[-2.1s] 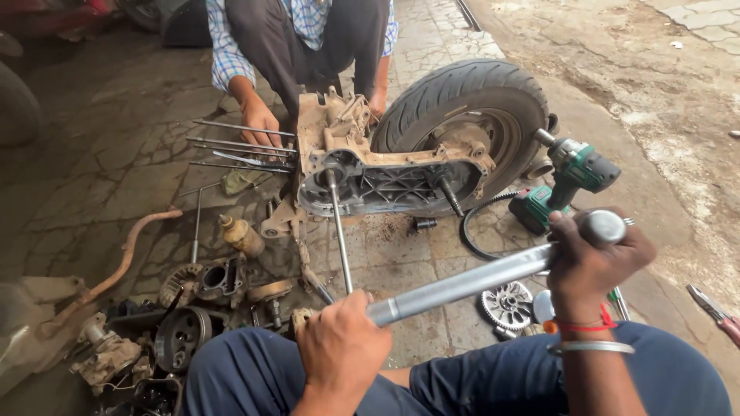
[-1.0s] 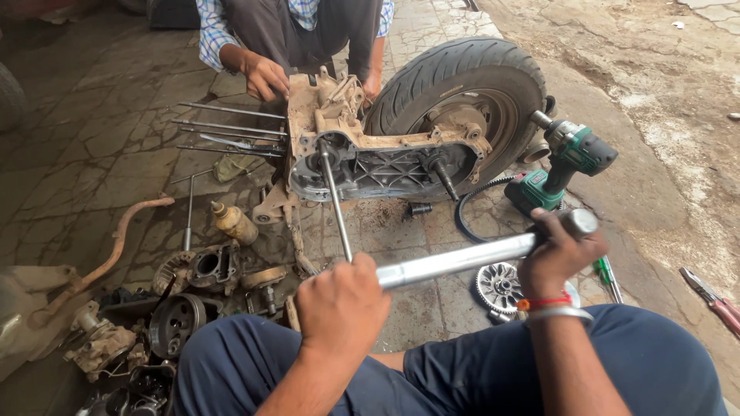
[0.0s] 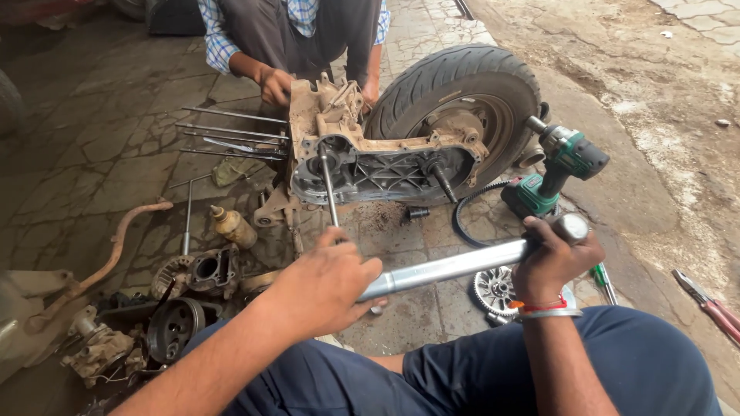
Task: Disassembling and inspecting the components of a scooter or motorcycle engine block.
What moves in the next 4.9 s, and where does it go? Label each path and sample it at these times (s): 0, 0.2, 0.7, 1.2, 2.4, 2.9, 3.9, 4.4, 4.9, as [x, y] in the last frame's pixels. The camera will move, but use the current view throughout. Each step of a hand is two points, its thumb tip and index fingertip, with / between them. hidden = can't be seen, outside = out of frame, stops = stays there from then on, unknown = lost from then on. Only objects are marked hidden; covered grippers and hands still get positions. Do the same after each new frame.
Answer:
steel hammer with tubular handle: [474, 261] [475, 262] [486, 257] [497, 238] [372, 235] stops
T-handle socket wrench: [333, 210] [332, 213] [333, 214] [362, 218] [357, 279] [390, 267] [338, 223] [333, 220] [325, 232]
left hand: [385, 306]/[369, 277] [375, 309]/[357, 289] [377, 309]/[362, 289] [413, 318]/[399, 299] [403, 319]/[388, 333] [347, 259]/[341, 251] [325, 176]/[338, 192] [333, 179]/[339, 191] [319, 180]/[343, 184]
right hand: [535, 217]/[552, 222] [547, 217]/[559, 221] [559, 206]/[563, 216] [563, 176]/[581, 187] [410, 260]/[420, 275] [381, 290]/[375, 312] [347, 234]/[332, 250] [334, 228]/[324, 248] [331, 244]/[321, 254]

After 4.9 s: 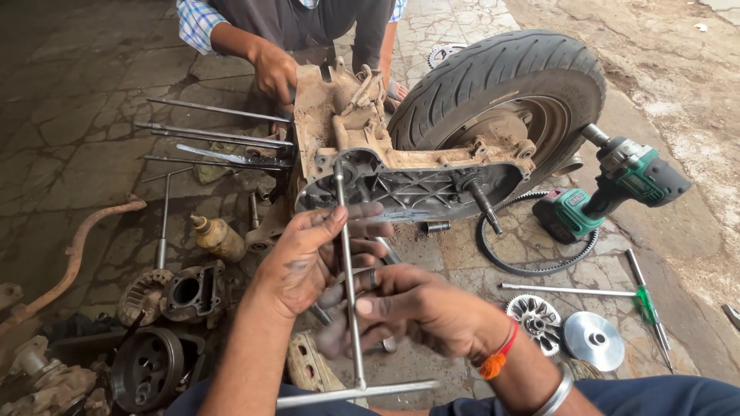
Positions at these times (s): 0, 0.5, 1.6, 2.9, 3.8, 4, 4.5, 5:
T-handle socket wrench: [349, 277] [357, 275] [349, 280] [348, 283] [366, 299] [375, 304] [362, 312] [371, 293]
left hand: [344, 205]/[373, 209] [344, 212]/[363, 193] [346, 223]/[358, 208] [322, 176]/[349, 169] [331, 165]/[348, 162] [318, 189]/[335, 186] [332, 234]/[348, 247] [349, 218]/[364, 235]
right hand: [359, 298]/[341, 306] [352, 289]/[337, 314] [375, 316]/[367, 318] [351, 311]/[320, 286] [360, 332]/[355, 312] [375, 345]/[366, 326] [363, 336]/[354, 327] [371, 306]/[357, 297]

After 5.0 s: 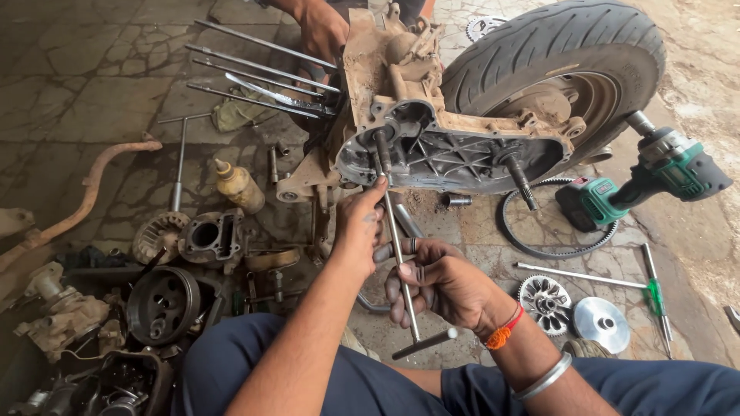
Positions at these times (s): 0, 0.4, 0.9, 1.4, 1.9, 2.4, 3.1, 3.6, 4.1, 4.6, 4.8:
T-handle socket wrench: [398, 254] [393, 248] [389, 248] [386, 249] [391, 247] [387, 250] [388, 254] [388, 253] [427, 300] [450, 277] [453, 280]
metal retainer ring: [378, 135] [378, 135] [378, 135] [378, 135] [378, 135] [378, 135] [378, 135] [377, 152] [376, 152] [382, 153] [386, 160]
left hand: [382, 177]/[394, 197] [384, 185]/[383, 207] [384, 187]/[383, 210] [389, 192]/[390, 209] [382, 191]/[396, 210] [386, 187]/[392, 209] [381, 186]/[381, 203] [380, 174]/[357, 171] [368, 164]/[357, 151] [369, 163]/[353, 159] [368, 166]/[355, 163]
right hand: [400, 266]/[384, 256] [397, 264]/[380, 256] [393, 263]/[385, 263] [387, 267]/[387, 268] [389, 267]/[374, 277] [388, 275]/[367, 266] [387, 268]/[369, 266] [388, 262]/[384, 256] [433, 314]/[429, 310] [453, 289]/[448, 289] [452, 289]/[446, 292]

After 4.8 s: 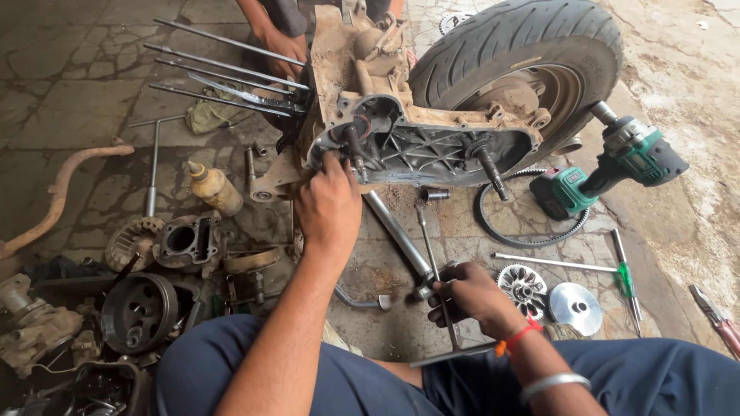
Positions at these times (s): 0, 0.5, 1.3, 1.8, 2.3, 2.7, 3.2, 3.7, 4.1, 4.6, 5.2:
T-handle socket wrench: [436, 275] [433, 258] [449, 262] stops
metal retainer ring: [362, 159] [356, 186] [429, 250] [441, 235] [451, 228] [450, 230] [449, 229] [441, 227] [402, 227] outside [57, 372]
left hand: [348, 166]/[336, 164] [346, 188]/[336, 176] [419, 233]/[407, 220] [396, 253]/[402, 237] [428, 246]/[430, 244] [427, 247]/[429, 249] [427, 249]/[427, 252] [427, 246]/[423, 242] [379, 244]/[378, 255] outside [30, 391]/[21, 398]
right hand: [435, 284]/[430, 288] [443, 277]/[453, 271] [433, 257]/[427, 242] [463, 229]/[434, 229] [478, 225]/[446, 218] [479, 227]/[447, 220] [476, 226]/[446, 220] [466, 229]/[439, 226] [445, 241]/[404, 248] [380, 303]/[383, 290] [437, 303]/[443, 293]

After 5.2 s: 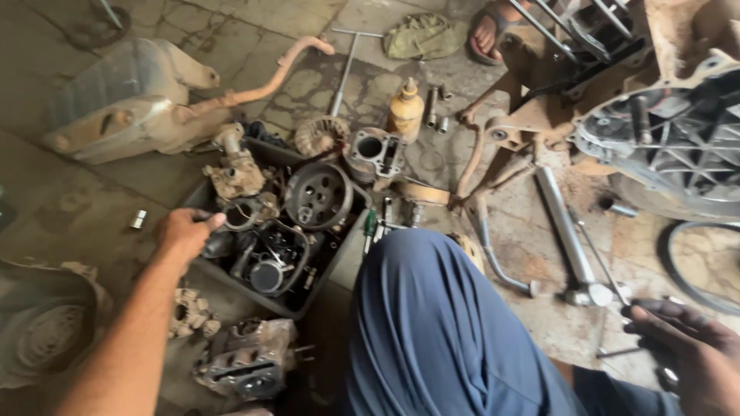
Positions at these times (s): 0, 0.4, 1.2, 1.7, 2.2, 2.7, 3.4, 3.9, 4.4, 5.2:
green-handled screwdriver: outside outside outside outside outside outside outside outside outside [708, 149]
left hand: [224, 219]/[213, 222] [225, 223]/[211, 222] [379, 251]/[370, 242] [617, 270]/[613, 262] [666, 242]/[640, 240] [682, 127]/[641, 117] outside outside outside outside
right hand: [641, 315]/[641, 308] [709, 330]/[686, 328] outside outside outside outside outside outside/[739, 196] outside [739, 148]/[704, 177]

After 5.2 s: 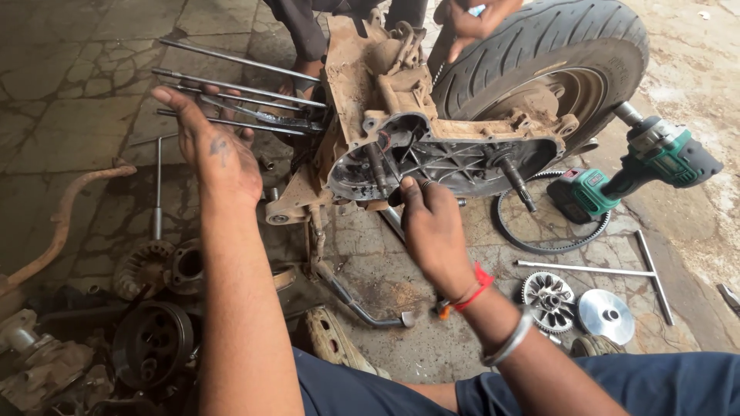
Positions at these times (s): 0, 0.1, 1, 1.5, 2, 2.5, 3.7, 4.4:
left hand: [154, 96]/[192, 79] [163, 97]/[207, 84] [165, 92]/[205, 80] [163, 93]/[204, 81] [162, 96]/[199, 79] [175, 85]/[208, 83] stops
right hand: [409, 178]/[412, 203] [409, 179]/[401, 207] [409, 190]/[386, 214] [419, 183]/[411, 218] [392, 183]/[391, 168] [390, 185]/[388, 166] [404, 187]/[395, 203] [402, 183]/[388, 222]

